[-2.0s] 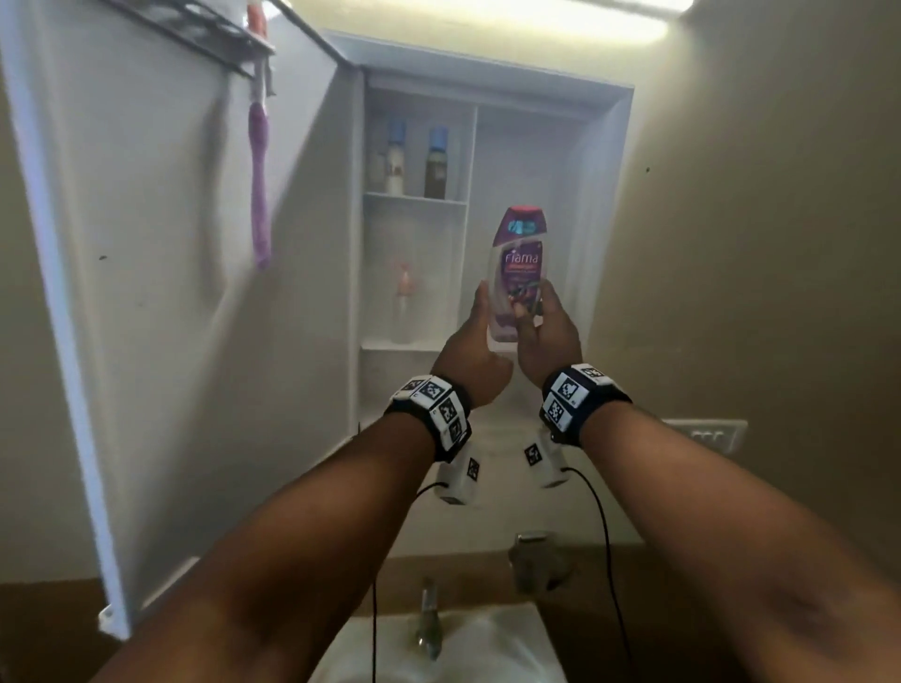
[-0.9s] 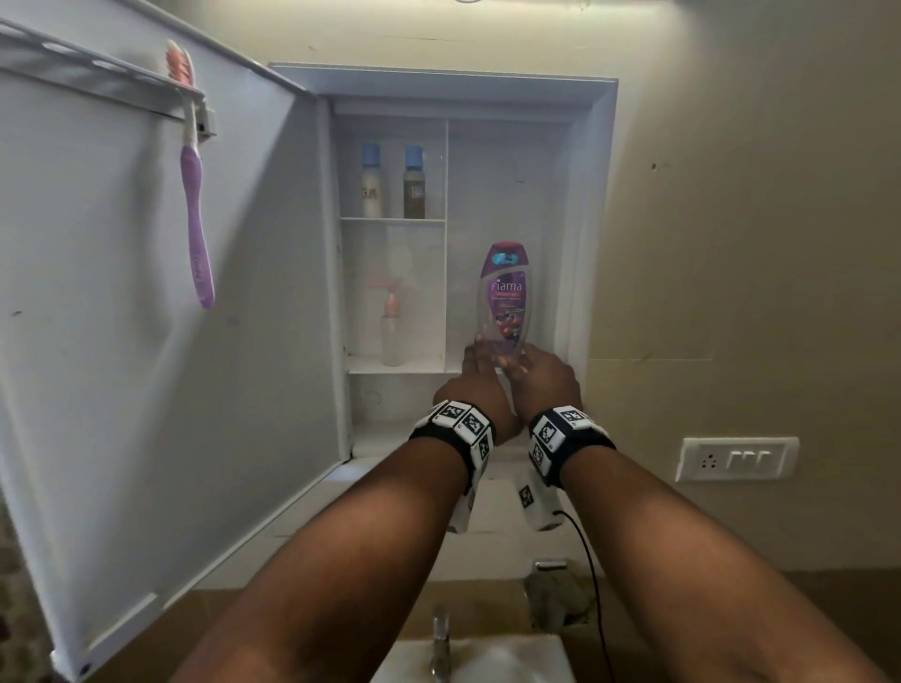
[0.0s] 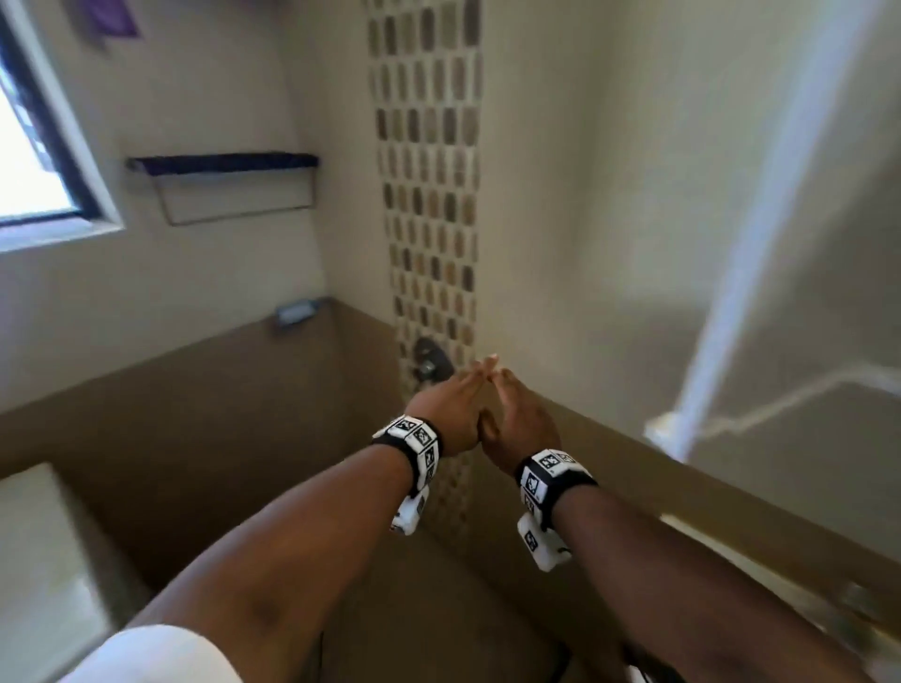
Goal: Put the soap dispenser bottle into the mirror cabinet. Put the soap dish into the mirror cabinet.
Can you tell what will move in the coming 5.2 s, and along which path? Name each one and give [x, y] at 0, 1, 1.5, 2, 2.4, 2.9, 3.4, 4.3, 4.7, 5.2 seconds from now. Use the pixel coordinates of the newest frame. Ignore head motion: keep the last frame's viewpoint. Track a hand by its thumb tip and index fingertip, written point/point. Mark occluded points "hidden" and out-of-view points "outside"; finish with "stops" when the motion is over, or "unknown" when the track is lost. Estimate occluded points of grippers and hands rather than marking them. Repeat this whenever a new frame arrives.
pink soap dish: hidden outside outside outside [169, 1] [267, 212] [382, 351] [812, 489] outside outside
yellow soap dish: hidden outside outside outside outside [307, 183] [415, 325] outside outside outside
left hand: [484, 409]/[497, 350] [178, 10]/outside outside outside [184, 15]/[185, 5] [291, 220]/[282, 206] [393, 374]/[399, 354] [817, 538]/[819, 497] outside outside
right hand: [485, 413]/[498, 367] [217, 0]/outside outside outside [244, 17]/[236, 2] [321, 206]/[322, 197] [412, 353]/[417, 349] outside outside outside

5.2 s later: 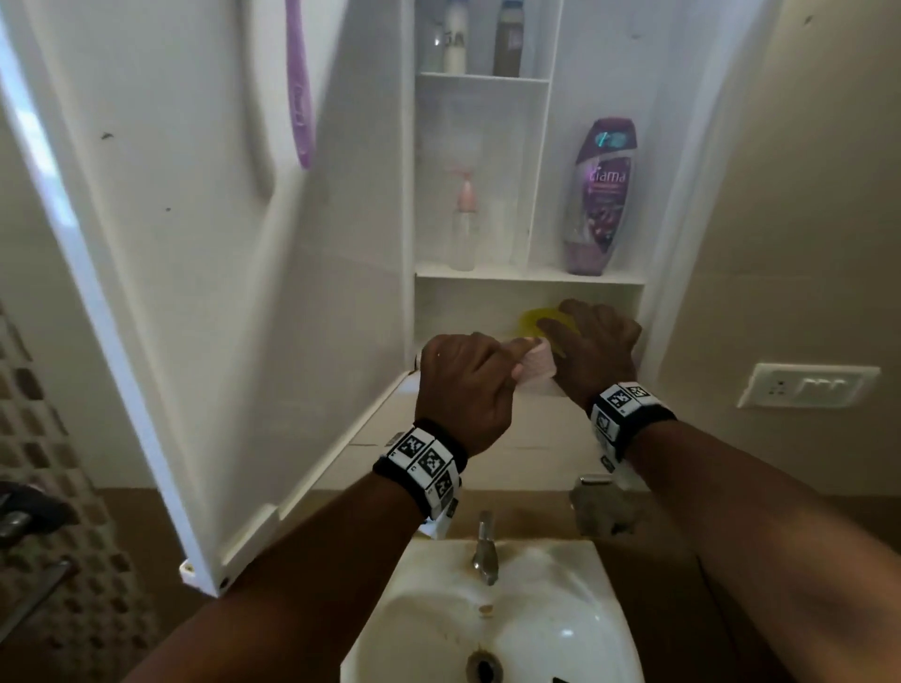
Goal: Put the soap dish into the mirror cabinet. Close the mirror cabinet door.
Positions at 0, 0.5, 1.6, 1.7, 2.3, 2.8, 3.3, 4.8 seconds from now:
pink soap dish: [510, 363] [470, 336] [391, 392] [391, 392] hidden hidden hidden hidden
yellow soap dish: [549, 325] [560, 330] [619, 435] [619, 435] [619, 435] hidden hidden hidden
mirror cabinet door: [232, 218] [232, 218] [232, 218] [278, 130] [483, 141] [556, 158] [535, 156] [545, 244]
left hand: [508, 368]/[523, 340] [480, 352]/[503, 325] [382, 529]/[306, 396] [290, 510]/[118, 343] outside/[486, 473] [594, 501]/[563, 395] [575, 458]/[549, 368] [516, 505]/[495, 418]
right hand: [543, 350]/[544, 330] [539, 348]/[552, 323] [373, 450]/[405, 348] [320, 467]/[358, 347] [495, 476]/[564, 377] [661, 400]/[678, 360] [649, 379]/[651, 344] [554, 452]/[601, 395]

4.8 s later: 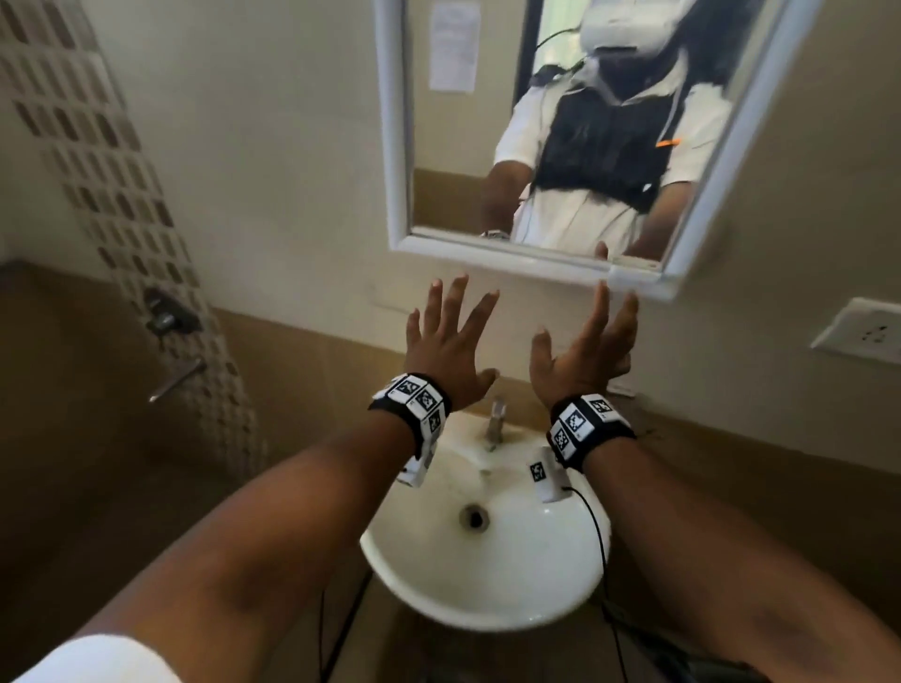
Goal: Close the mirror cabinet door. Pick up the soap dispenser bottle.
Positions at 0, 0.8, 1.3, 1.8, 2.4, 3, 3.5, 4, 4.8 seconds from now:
blue pump soap dispenser bottle: outside outside outside outside outside outside [43, 287] [186, 341] [383, 443]
left hand: [495, 377]/[489, 294] [61, 455]/outside outside outside outside outside [7, 310]/[11, 292] [155, 363]/[168, 348] [331, 458]/[362, 420]
right hand: [541, 337]/[603, 288] [80, 420]/[84, 350] outside outside outside outside outside/[32, 280] [122, 339]/[165, 336] [335, 439]/[376, 441]

